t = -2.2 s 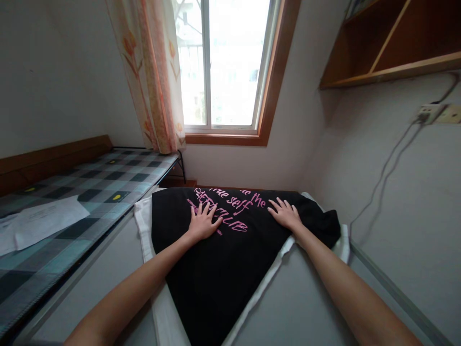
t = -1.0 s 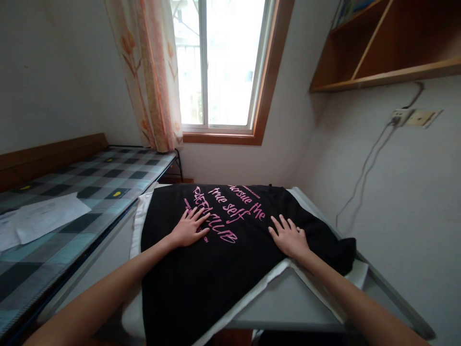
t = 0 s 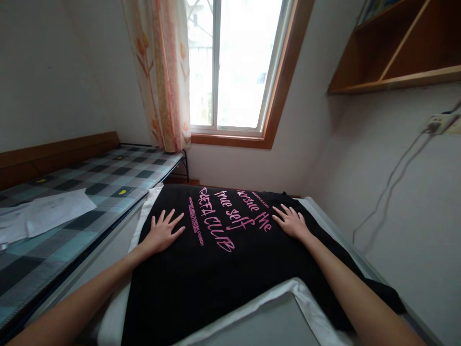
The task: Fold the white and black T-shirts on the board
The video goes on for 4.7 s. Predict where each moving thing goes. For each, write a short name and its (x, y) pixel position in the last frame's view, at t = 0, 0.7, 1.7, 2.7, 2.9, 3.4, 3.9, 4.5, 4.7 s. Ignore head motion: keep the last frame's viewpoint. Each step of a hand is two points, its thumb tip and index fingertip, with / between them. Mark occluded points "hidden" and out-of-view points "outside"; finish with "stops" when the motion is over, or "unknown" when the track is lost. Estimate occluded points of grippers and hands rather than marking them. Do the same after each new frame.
black T-shirt with pink lettering: (230, 250) (236, 239) (225, 264) (224, 254) (225, 254) (226, 256) stops
white T-shirt: (295, 288) (281, 284) outside (131, 224) stops
left hand: (184, 228)/(183, 214) (200, 206)/(194, 197) (180, 230)/(183, 215) (176, 184)/(173, 191) (188, 192)/(182, 195) (194, 200)/(191, 195) (192, 196)/(197, 188) (189, 198)/(185, 193) (190, 201)/(185, 196)
right hand: (273, 216)/(274, 207) (269, 223)/(267, 211) (270, 267)/(270, 247) (255, 216)/(254, 214) stops

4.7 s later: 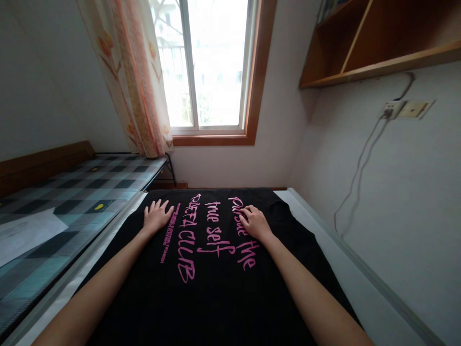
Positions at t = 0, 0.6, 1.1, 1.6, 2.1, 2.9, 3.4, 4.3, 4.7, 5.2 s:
black T-shirt with pink lettering: (212, 261) (212, 264) (207, 270) (209, 266) (208, 267) (209, 267) (208, 268) (207, 269) (206, 270) (208, 260)
left hand: (173, 207)/(168, 202) (171, 216)/(169, 207) (164, 221)/(163, 210) (161, 219)/(154, 209) stops
right hand: (240, 216)/(239, 211) (236, 222)/(240, 211) (231, 226)/(236, 215) (242, 213)/(247, 204) (243, 215)/(247, 205) (237, 218)/(237, 208) (237, 218)/(238, 209) unknown

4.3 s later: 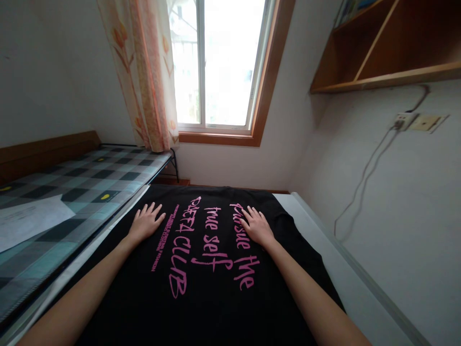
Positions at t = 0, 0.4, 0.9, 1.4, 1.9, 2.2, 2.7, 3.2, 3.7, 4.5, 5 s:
black T-shirt with pink lettering: (209, 266) (209, 266) (211, 257) (216, 238) (217, 235) (216, 235) (221, 229) stops
white T-shirt: (105, 235) (105, 235) (110, 229) (230, 293) (228, 290) (227, 292) (227, 296) stops

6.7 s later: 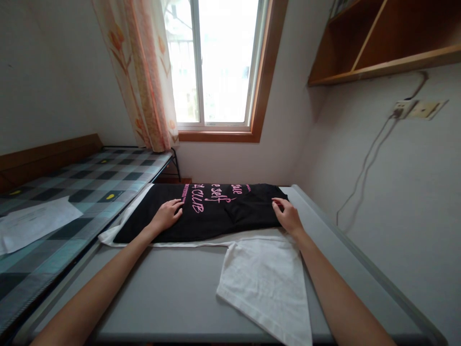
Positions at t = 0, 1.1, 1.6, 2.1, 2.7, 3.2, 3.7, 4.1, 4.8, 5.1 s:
left hand: (183, 209)/(186, 204) (234, 226)/(243, 222) (235, 224)/(238, 224) (230, 211)/(232, 208) (231, 216)/(237, 212) (229, 217)/(235, 214) (243, 231)/(246, 221) (244, 236)/(249, 221) stops
right hand: (273, 202)/(270, 200) (280, 211)/(279, 210) (279, 210)/(279, 210) (280, 210)/(279, 208) (265, 209)/(260, 206) (268, 203)/(266, 200) (281, 206)/(280, 208) (281, 202)/(280, 205) (286, 211)/(279, 209) (289, 215)/(278, 213)

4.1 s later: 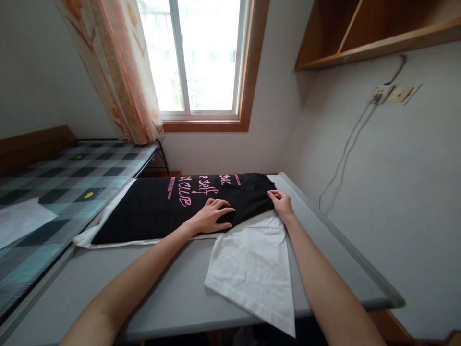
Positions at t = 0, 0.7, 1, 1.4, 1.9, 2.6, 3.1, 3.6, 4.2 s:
left hand: (231, 226)/(237, 211) (231, 224)/(237, 211) (231, 223)/(237, 211) (231, 223)/(237, 211) (231, 223)/(237, 211) (230, 217)/(231, 202) stops
right hand: (268, 191)/(267, 193) (273, 198)/(266, 197) (275, 202)/(265, 201) (276, 200)/(268, 195) (274, 200)/(269, 200) (236, 206)/(235, 199) (232, 190)/(235, 193) (232, 191)/(232, 186) (250, 201)/(250, 194)

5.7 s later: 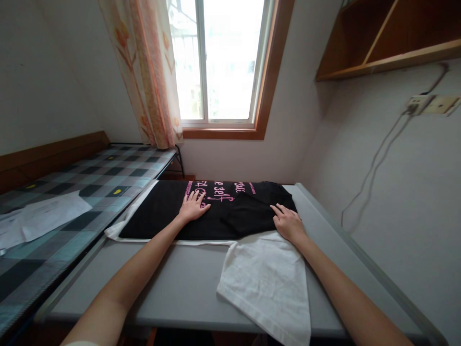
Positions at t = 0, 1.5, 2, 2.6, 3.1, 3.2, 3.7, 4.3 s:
black T-shirt with pink lettering: (212, 210) (213, 216) (214, 215) (214, 218) (213, 219) stops
white T-shirt: (261, 272) (266, 289) (269, 289) (269, 289) (271, 290) stops
right hand: (276, 216)/(271, 206) (282, 226)/(276, 215) (284, 228)/(277, 216) (286, 231)/(279, 219) (283, 231)/(279, 219) (282, 233)/(279, 220) (305, 240)/(291, 231) (302, 235)/(296, 231)

